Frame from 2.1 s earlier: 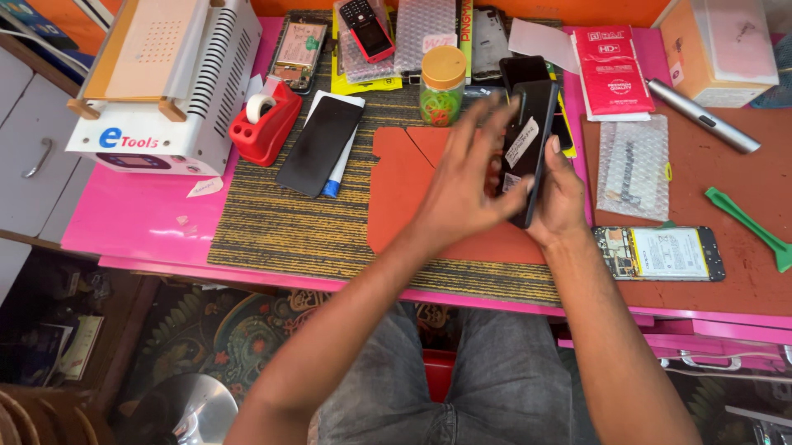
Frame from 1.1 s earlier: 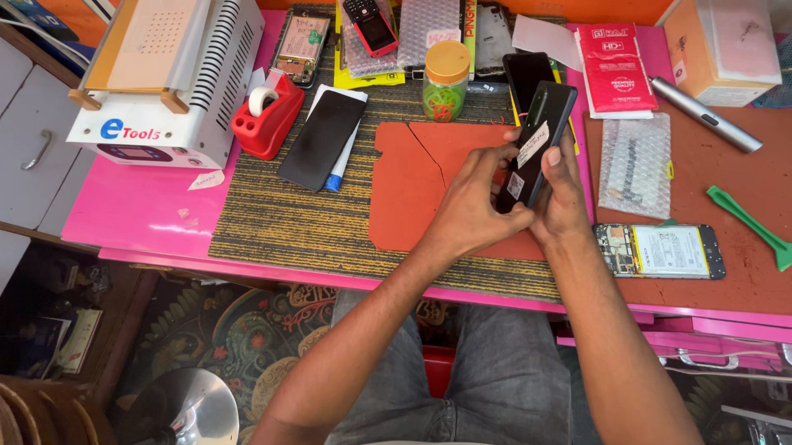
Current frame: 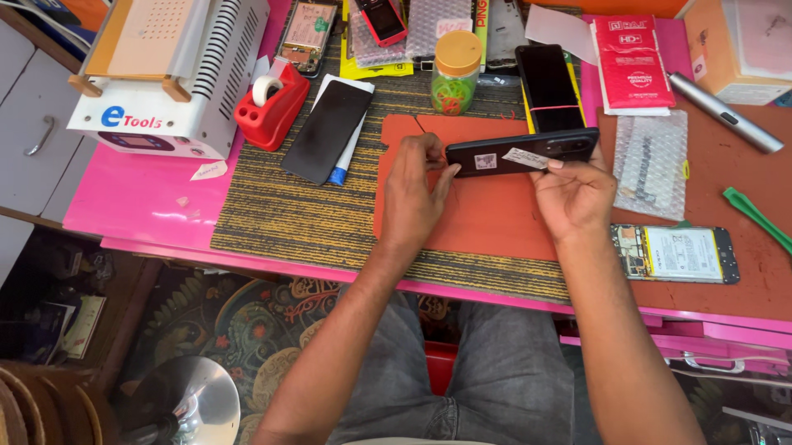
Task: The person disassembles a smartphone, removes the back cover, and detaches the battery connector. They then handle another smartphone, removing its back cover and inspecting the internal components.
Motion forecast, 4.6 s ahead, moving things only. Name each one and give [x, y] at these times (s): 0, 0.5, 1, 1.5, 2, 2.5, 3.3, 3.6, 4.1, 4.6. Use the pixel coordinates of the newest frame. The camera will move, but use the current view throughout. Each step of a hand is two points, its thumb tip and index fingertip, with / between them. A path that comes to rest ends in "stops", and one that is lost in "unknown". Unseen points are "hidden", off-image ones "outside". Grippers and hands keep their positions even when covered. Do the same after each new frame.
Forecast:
dark smartphone with white stickers: [522, 153] [522, 152] [518, 150] [517, 150] [518, 150] [518, 150] [510, 138] [503, 161] [536, 159] [553, 190]
left hand: [457, 166]/[439, 143] [454, 175]/[442, 157] [457, 175]/[443, 149] [449, 160]/[446, 142] [443, 166]/[450, 142] [449, 157]/[451, 142] [502, 185]/[503, 114] [506, 184]/[518, 123] [543, 201]/[520, 132] [563, 167]/[558, 120]
right hand: [556, 168]/[572, 125] [558, 164]/[575, 125] [540, 158]/[565, 122] [538, 157]/[566, 125] [539, 156]/[564, 127] [538, 155]/[566, 128] [564, 154]/[560, 102] [536, 171]/[552, 101] [577, 160]/[555, 101] [605, 164]/[561, 105]

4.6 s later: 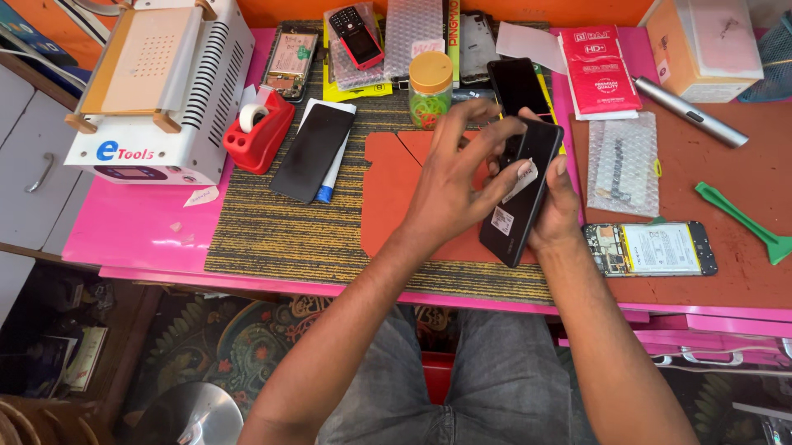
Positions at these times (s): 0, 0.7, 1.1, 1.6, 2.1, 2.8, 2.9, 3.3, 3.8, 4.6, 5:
dark smartphone with white stickers: [521, 192] [516, 191] [513, 190] [510, 189] [507, 188] [505, 181] [492, 176] [455, 180] [433, 179] [438, 182] [438, 186]
left hand: [527, 170]/[516, 126] [529, 158]/[540, 126] [525, 157]/[537, 128] [522, 162]/[532, 126] [513, 140]/[523, 123] [417, 163]/[421, 140] [441, 173]/[439, 134] [446, 143]/[438, 126] [408, 141]/[391, 133] [399, 139]/[391, 141] [403, 138]/[394, 146]
right hand: [565, 164]/[525, 111] [560, 163]/[506, 132] [557, 165]/[496, 146] [549, 161]/[494, 163] [545, 154]/[500, 138] [535, 147]/[480, 130] [498, 179]/[471, 146] [477, 185]/[462, 155] [477, 157]/[480, 147] [479, 163]/[497, 165] [473, 162]/[496, 166]

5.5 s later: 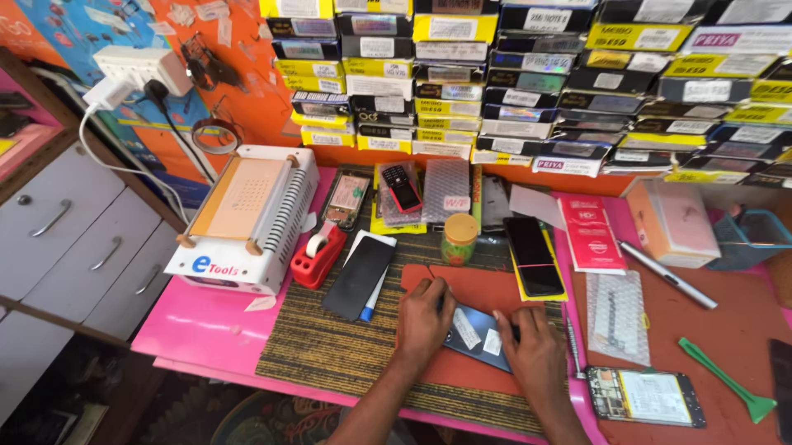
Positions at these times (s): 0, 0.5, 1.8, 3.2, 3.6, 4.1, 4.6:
right hand: [497, 315]/[517, 323] [513, 310]/[529, 325] [514, 311]/[526, 324] [514, 315]/[527, 334] [519, 317]/[529, 337] [434, 411]/[448, 424] outside

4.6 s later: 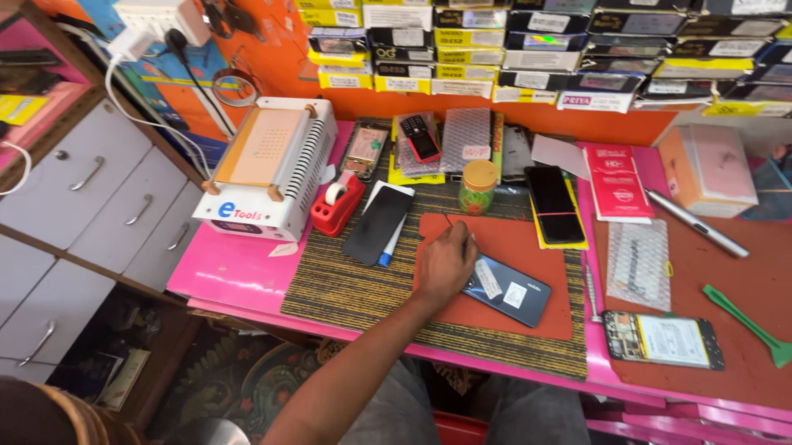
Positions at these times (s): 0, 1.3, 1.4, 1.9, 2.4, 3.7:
dark smartphone with white stickers: [500, 286] [495, 266] stops
black pry card with orange print: hidden [593, 208] [586, 196] [563, 210] [545, 224] [517, 239]
left hand: [472, 237]/[462, 240] [519, 307]/[523, 245] [521, 299]/[523, 241] [533, 287]/[522, 242] [532, 288]/[521, 245] [531, 288]/[516, 249]
right hand: [356, 411]/[366, 399] [561, 249]/[570, 234] [559, 238]/[566, 224] [552, 250]/[556, 239] [547, 257]/[551, 239] [536, 255]/[540, 242]

